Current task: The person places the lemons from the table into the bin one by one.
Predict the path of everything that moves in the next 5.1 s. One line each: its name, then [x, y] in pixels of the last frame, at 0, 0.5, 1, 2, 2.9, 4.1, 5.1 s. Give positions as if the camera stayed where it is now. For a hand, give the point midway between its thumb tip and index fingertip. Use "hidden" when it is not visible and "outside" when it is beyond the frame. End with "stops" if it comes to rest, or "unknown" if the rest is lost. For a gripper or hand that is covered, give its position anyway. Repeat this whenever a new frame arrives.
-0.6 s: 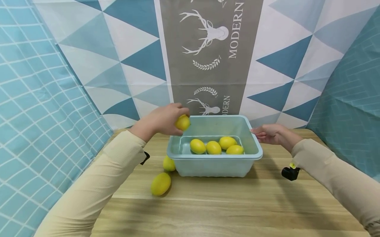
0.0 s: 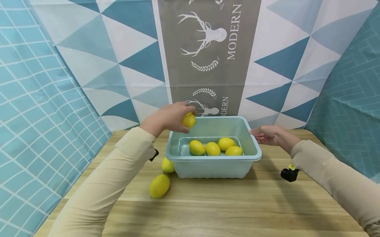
yellow lemon: [189, 120] [197, 123] [203, 136] [211, 155] stops
left hand: [188, 124] [196, 126] [200, 139] [193, 136] [163, 144] [160, 180] [160, 188]

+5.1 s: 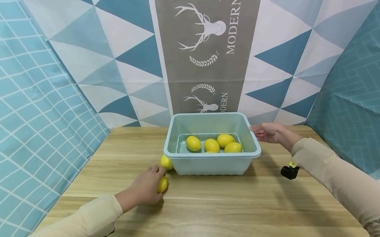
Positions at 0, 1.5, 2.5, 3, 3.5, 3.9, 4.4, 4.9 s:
yellow lemon: [161, 184] [153, 166] [150, 151] [152, 140] [156, 135] [160, 130] [165, 125] [171, 120]
left hand: [158, 186] [149, 167] [147, 152] [149, 143] [153, 138] [156, 133] [162, 127] [169, 123]

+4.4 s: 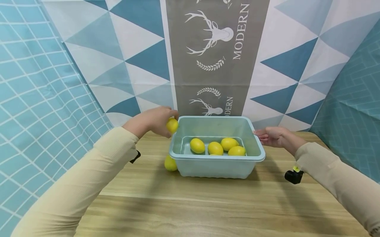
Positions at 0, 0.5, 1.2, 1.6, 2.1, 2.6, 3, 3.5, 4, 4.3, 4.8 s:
yellow lemon: [172, 126] [178, 122] [188, 121] [193, 122] [198, 124] [196, 132] [205, 153] stops
left hand: [169, 128] [176, 124] [185, 123] [190, 124] [196, 127] [198, 132] [197, 126] [179, 121] [164, 133] [161, 140] [167, 156]

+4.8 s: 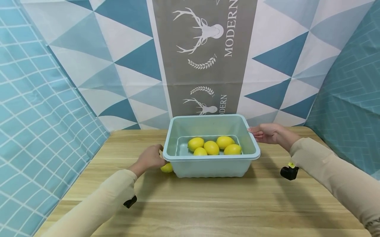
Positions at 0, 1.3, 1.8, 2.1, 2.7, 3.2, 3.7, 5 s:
yellow lemon: [166, 167] [157, 161] [156, 162] [155, 161] [152, 156] [150, 152] [149, 145] [157, 137]
left hand: [161, 157] [153, 163] [154, 164] [151, 164] [148, 160] [146, 156] [145, 149] [153, 140]

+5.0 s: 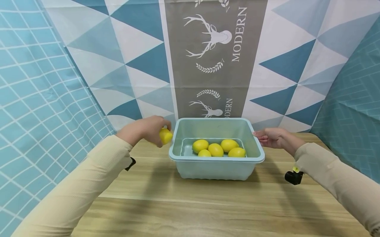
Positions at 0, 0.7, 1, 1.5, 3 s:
yellow lemon: [165, 136] [173, 133] [176, 132] [188, 130] [189, 152]
left hand: [160, 139] [169, 135] [175, 133] [187, 132] [168, 121]

